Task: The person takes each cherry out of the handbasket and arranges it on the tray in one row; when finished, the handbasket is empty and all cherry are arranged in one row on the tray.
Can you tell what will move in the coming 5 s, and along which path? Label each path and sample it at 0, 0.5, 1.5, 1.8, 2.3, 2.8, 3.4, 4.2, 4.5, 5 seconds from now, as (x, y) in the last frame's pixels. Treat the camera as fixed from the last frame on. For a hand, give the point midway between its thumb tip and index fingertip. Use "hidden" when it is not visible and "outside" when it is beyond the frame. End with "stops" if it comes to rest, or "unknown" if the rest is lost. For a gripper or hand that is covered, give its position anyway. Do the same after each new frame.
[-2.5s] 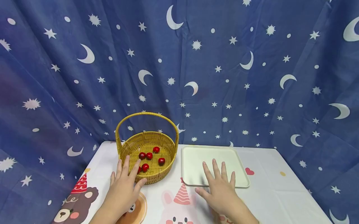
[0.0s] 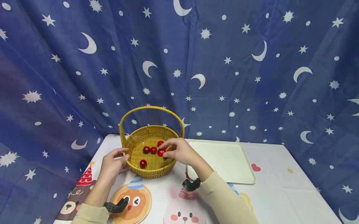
red cherry: (162, 152) (190, 153) stops
red cherry: (143, 164) (143, 164) (143, 164) (143, 164) (143, 164) (143, 164) (143, 158) (178, 156) (197, 157) (202, 154)
right hand: (161, 153) (190, 153) (193, 151) (186, 155) (152, 155) (141, 161) (141, 160) (177, 157) (195, 157) (200, 154)

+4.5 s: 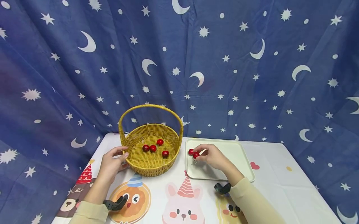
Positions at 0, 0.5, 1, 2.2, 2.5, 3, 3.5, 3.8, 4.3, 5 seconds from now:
right hand: (194, 155) (199, 153) (198, 151) (200, 151) (198, 148) (168, 148) (156, 145) (157, 151) (157, 157) (164, 146)

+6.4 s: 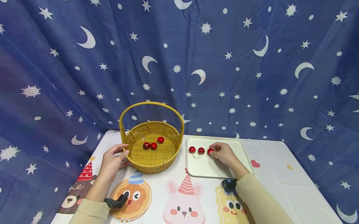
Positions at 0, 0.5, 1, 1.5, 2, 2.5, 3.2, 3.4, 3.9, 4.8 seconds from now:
red cherry: (154, 146) (154, 146) (154, 146) (154, 146) (154, 146) (154, 146) (154, 146) (154, 146) (152, 150) (174, 147)
right hand: (209, 150) (209, 150) (210, 150) (211, 149) (204, 145) (173, 147) (153, 142) (152, 145) (148, 152) (174, 149)

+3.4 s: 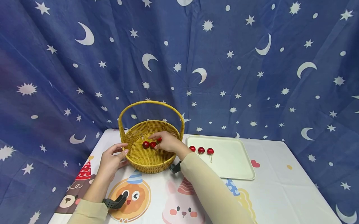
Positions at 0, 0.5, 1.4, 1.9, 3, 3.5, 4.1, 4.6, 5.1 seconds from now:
red cherry: (153, 145) (151, 150) (175, 147) (210, 150) (218, 152) stops
right hand: (151, 144) (148, 152) (174, 148) (208, 151) (217, 152) (217, 152) (215, 147) (180, 153) (152, 143)

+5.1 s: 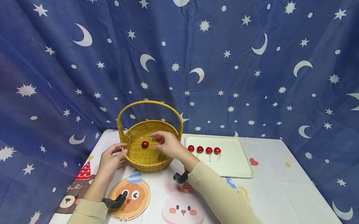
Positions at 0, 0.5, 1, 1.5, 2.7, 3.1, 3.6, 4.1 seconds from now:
dark red cherry: (145, 144) (145, 144) (146, 152) (148, 147) (226, 151) stops
right hand: (151, 143) (144, 143) (144, 153) (146, 149) (224, 152) (224, 154) (226, 150) (226, 151)

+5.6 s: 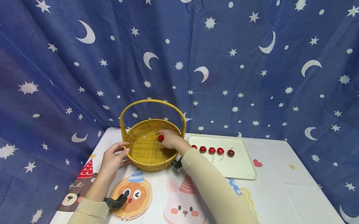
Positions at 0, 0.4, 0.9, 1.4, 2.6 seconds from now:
red cherry: (160, 138) (157, 141) (168, 142) (211, 152) (240, 155)
right hand: (156, 140) (154, 143) (164, 144) (209, 154) (240, 154)

